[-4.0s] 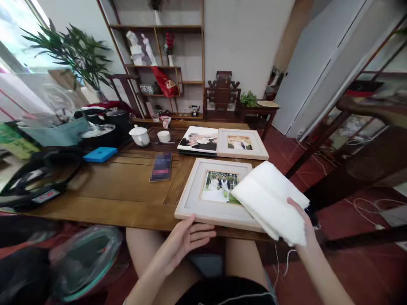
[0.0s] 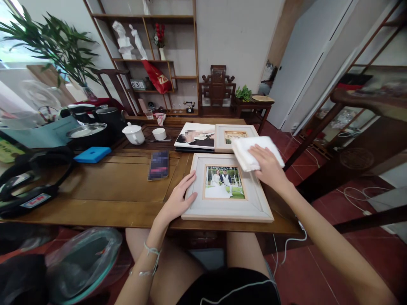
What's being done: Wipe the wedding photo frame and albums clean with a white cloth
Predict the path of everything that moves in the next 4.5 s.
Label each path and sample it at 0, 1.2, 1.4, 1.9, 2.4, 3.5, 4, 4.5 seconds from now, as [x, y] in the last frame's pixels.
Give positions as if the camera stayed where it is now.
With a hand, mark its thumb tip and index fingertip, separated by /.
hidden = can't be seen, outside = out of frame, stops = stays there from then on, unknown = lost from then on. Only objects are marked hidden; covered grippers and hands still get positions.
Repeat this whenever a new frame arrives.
white folded cloth: [256, 153] [241, 195] [235, 202] [244, 162] [229, 194] hidden [252, 176] [225, 190]
left hand: [196, 193]/[199, 175] [197, 192]/[199, 175] [197, 192]/[200, 175] [196, 191]/[199, 175] [196, 190]/[200, 176] [195, 192]/[204, 179] [197, 181]/[207, 171] [195, 177]/[205, 173]
right hand: [254, 169]/[243, 154] [239, 216]/[224, 200] [237, 225]/[219, 204] [238, 178]/[230, 168] [225, 210]/[216, 197] unknown

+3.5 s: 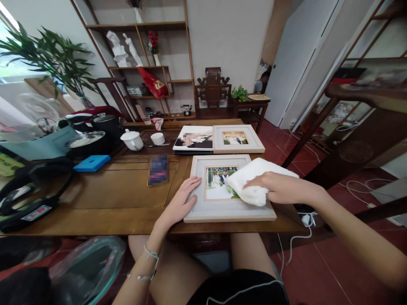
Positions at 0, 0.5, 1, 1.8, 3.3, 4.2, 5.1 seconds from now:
white folded cloth: hidden [252, 175] [225, 191] [247, 181] [259, 210] [239, 206] [235, 184]
left hand: [196, 195]/[204, 181] [198, 183]/[206, 173] [195, 180]/[204, 175] [200, 184]/[206, 173] [197, 186]/[207, 177] stops

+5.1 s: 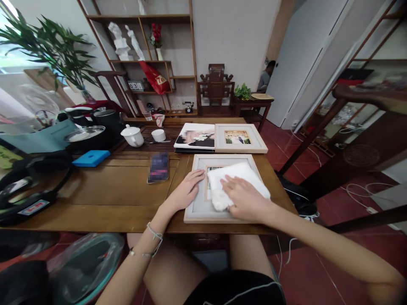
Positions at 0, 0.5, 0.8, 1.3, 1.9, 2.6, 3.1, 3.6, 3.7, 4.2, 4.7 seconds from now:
white folded cloth: [237, 185] [252, 176] [255, 163] [228, 206] [250, 183] [236, 203] [258, 172] [229, 206] [230, 197] [219, 203] [239, 172]
right hand: [231, 207]/[220, 193] [240, 188]/[235, 175] [246, 179]/[239, 168] [218, 230]/[208, 210] [236, 195]/[232, 191] [226, 218]/[220, 217] [246, 185]/[238, 180] [220, 228]/[208, 213] [224, 217]/[211, 201] [207, 222]/[205, 213] [236, 186]/[226, 173]

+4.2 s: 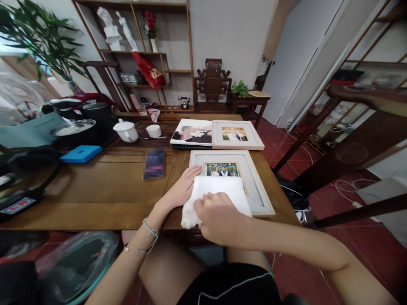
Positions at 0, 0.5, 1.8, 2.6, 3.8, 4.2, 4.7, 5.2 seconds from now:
white folded cloth: [216, 199] [236, 168] [242, 155] [257, 154] [250, 182] [243, 177] [254, 172] [249, 172]
right hand: [204, 218]/[202, 209] [233, 183]/[223, 169] [232, 165]/[224, 162] [253, 165]/[242, 158] [247, 202]/[233, 190] [239, 194]/[222, 176] [244, 191]/[232, 174] [241, 187]/[227, 169]

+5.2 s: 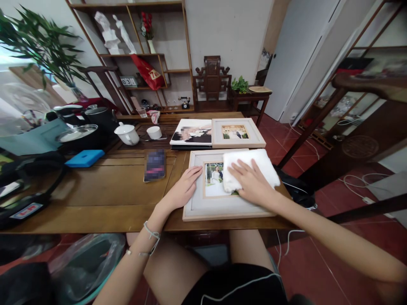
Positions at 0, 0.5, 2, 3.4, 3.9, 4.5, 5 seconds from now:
white folded cloth: [250, 170] [243, 184] [240, 160] [235, 159] [246, 202] [253, 192] [247, 158]
right hand: [242, 186]/[227, 168] [236, 206]/[218, 188] [229, 173]/[224, 163] [231, 175]/[221, 160] [262, 219]/[234, 207] [256, 214]/[235, 197] [245, 170]/[235, 158]

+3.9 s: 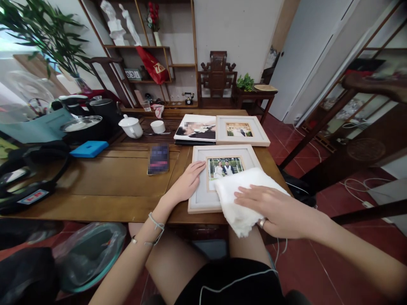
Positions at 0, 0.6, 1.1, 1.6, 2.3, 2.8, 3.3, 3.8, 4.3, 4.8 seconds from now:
white folded cloth: [249, 198] [256, 189] [252, 155] [241, 184] [237, 150] [230, 195] [230, 174] [238, 176] [209, 147] [241, 160]
right hand: [264, 215]/[236, 202] [259, 210]/[238, 193] [248, 168]/[239, 155] [242, 200]/[225, 192] [228, 163]/[225, 154] [223, 218]/[213, 205] [215, 186]/[214, 179] [233, 191]/[222, 182] [214, 159]/[201, 155] [248, 173]/[237, 174]

